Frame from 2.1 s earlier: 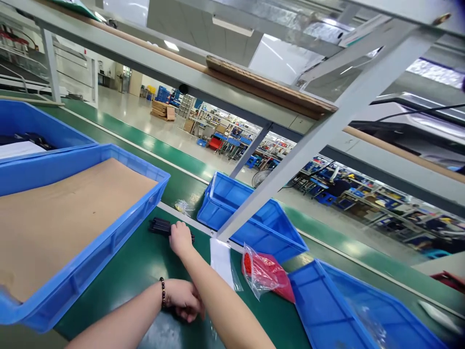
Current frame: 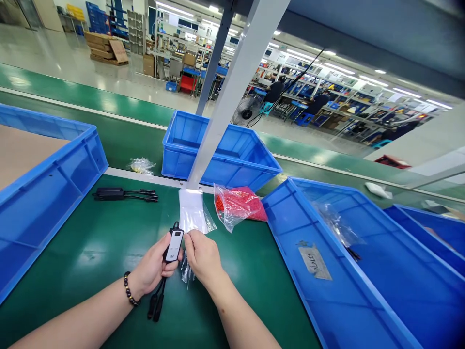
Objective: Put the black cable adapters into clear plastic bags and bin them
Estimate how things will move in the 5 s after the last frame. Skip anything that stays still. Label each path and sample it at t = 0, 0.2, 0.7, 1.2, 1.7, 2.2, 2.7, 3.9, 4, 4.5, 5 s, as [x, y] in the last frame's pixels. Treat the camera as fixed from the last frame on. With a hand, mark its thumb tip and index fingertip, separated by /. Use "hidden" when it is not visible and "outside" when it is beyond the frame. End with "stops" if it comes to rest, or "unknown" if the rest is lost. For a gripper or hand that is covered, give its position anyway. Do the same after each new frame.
black cable adapter with white label: [173, 249] [174, 250] [174, 251] [166, 238] [166, 224] [168, 226] [170, 227] [169, 228] [169, 228] [184, 245] [180, 239]
green utility knife: hidden hidden hidden [189, 249] [241, 279] stops
left hand: [172, 233]/[181, 245] [172, 234]/[181, 245] [173, 235]/[181, 246] [171, 234]/[173, 233] [171, 235]/[171, 231] [172, 237]/[172, 235] [173, 239]/[173, 239] [174, 240]/[174, 240] [174, 239]/[173, 239] [182, 261]/[186, 252] [182, 251]/[185, 241]
right hand: [188, 236]/[187, 244] [188, 235]/[188, 244] [186, 235]/[188, 251] [193, 248]/[202, 257] [213, 233]/[216, 238] [201, 228]/[199, 231] [198, 225]/[200, 228] [189, 227]/[193, 234] [191, 229]/[192, 232] [198, 224]/[194, 221] [191, 231]/[187, 231]

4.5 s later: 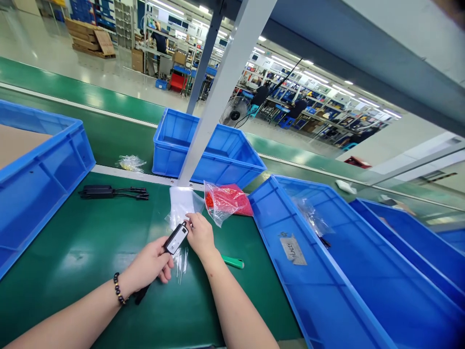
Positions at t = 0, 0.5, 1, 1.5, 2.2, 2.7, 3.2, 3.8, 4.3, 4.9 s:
black cable adapter with white label: [175, 240] [171, 235] [169, 229] [167, 222] [179, 225] [184, 230] [169, 236] [171, 240] [161, 231] [254, 232]
clear plastic bag: [182, 211] [180, 214] [175, 219] [176, 216] [185, 223] [189, 225] [178, 243] [179, 258] [169, 247] [256, 230]
left hand: [173, 256]/[177, 247] [173, 247]/[176, 237] [172, 240]/[167, 224] [167, 234]/[164, 236] [174, 250]/[169, 226] [176, 251]/[176, 233] [176, 253]/[179, 250] [180, 260]/[177, 256] [175, 247]/[173, 244] [174, 244]/[173, 249]
right hand: [189, 221]/[185, 217] [182, 227]/[178, 227] [174, 240]/[171, 241] [182, 234]/[185, 227] [185, 237]/[186, 244] [183, 242]/[187, 253] [183, 251]/[187, 262] [185, 230]/[184, 240] [169, 243]/[172, 249] [268, 238]/[266, 243]

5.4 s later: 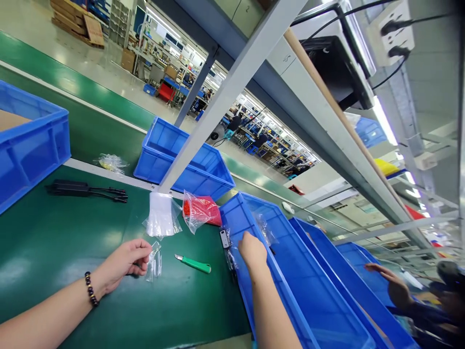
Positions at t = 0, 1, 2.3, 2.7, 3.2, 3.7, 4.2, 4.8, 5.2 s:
black cable adapter with white label: [73, 190] [110, 208] [144, 246] [145, 247] [146, 248] [146, 247] [147, 246] [138, 231] [138, 224]
green utility knife: [194, 264] [194, 264] hidden hidden hidden hidden hidden [182, 248] [203, 273]
left hand: [155, 248]/[151, 255] [129, 230]/[137, 230] [143, 233]/[151, 244] [145, 234]/[151, 243] [145, 234]/[151, 243] [145, 234]/[151, 242] [146, 233]/[151, 243] [140, 247]/[143, 231] [141, 234]/[142, 232]
right hand: [245, 242]/[244, 241] [133, 207]/[132, 209] [161, 234]/[158, 240] [160, 234]/[158, 242] [158, 235]/[159, 252] [162, 233]/[157, 241] [160, 238]/[161, 255] [175, 249]/[182, 250] [157, 237]/[158, 238]

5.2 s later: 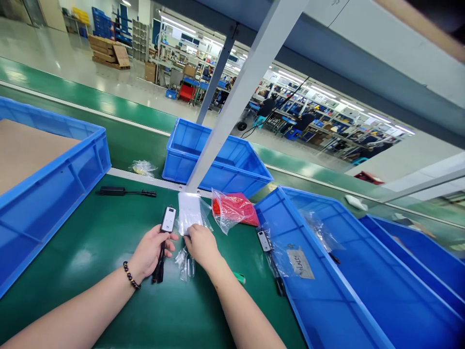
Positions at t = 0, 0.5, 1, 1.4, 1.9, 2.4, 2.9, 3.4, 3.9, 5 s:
black cable adapter with white label: [168, 223] [171, 225] [174, 227] [180, 235] [179, 236] [178, 232] [177, 224] [189, 230] [199, 225] [182, 244]
clear plastic bag: hidden [189, 213] [190, 214] [190, 213] [190, 213] [187, 219] [185, 218] [196, 229] [202, 229] [190, 263]
left hand: [172, 233]/[172, 230] [174, 235]/[174, 234] [177, 238]/[177, 236] [181, 248]/[182, 247] [177, 251]/[184, 238] [179, 243]/[176, 228] [178, 236]/[177, 239] [185, 253]/[182, 229] [186, 256]/[190, 241] [190, 266]/[190, 260]
right hand: [188, 235]/[189, 236] [191, 227]/[191, 228] [189, 224]/[192, 231] [192, 226]/[191, 228] [193, 226]/[190, 227] [189, 229]/[184, 229] [194, 223]/[193, 227] [195, 232]/[197, 242] [196, 237]/[199, 249] [196, 229]/[198, 243]

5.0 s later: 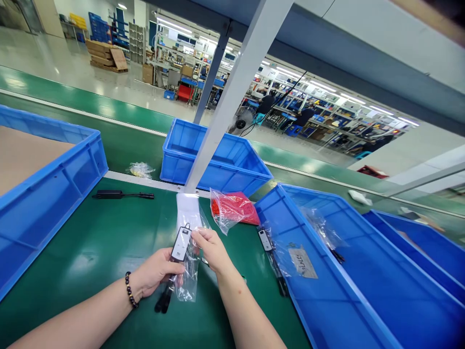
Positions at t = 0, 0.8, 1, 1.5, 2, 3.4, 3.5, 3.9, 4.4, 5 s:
black cable adapter with white label: [180, 247] [189, 238] [239, 245] [264, 240] [261, 243] stops
black cable adapter with white label: [111, 195] [111, 195] [111, 195] [111, 195] [111, 195] [171, 250] stops
green utility knife: [239, 279] [239, 279] [239, 279] [239, 279] [239, 279] [218, 245] [208, 237] hidden hidden hidden
clear plastic bag: [187, 267] [201, 258] [254, 260] [273, 252] [275, 259] stops
left hand: [188, 270]/[188, 264] [187, 258]/[189, 252] [187, 257]/[189, 258] [186, 256]/[187, 256] [179, 267]/[180, 275] [168, 234]/[180, 245] [168, 234]/[180, 245] stops
right hand: [194, 231]/[196, 246] [196, 242]/[203, 255] [245, 245]/[250, 256] [274, 239]/[277, 238] [155, 203]/[155, 203] [216, 247]/[212, 245] [210, 239]/[204, 233] [186, 238]/[186, 245] stops

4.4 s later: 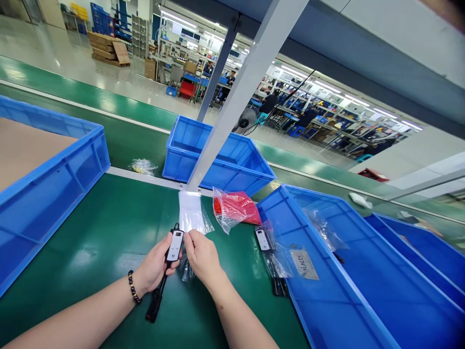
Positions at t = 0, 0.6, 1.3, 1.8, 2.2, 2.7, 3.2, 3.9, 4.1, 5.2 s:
black cable adapter with white label: [174, 248] [175, 249] [175, 249] [176, 249] [169, 243] [167, 231] [165, 223] [168, 226] stops
green utility knife: hidden hidden hidden hidden [194, 243] [225, 247] [232, 258] [248, 282] stops
left hand: [172, 234]/[182, 246] [173, 234]/[182, 245] [174, 234]/[182, 246] [174, 235]/[183, 246] [168, 227]/[179, 238] [172, 247]/[173, 227] [170, 235]/[170, 230] [173, 238]/[174, 233] stops
right hand: [187, 235]/[187, 244] [188, 235]/[188, 243] [188, 234]/[189, 249] [187, 234]/[188, 248] [192, 243]/[198, 259] [221, 246]/[226, 246] [193, 230]/[192, 231] [195, 227]/[192, 226] stops

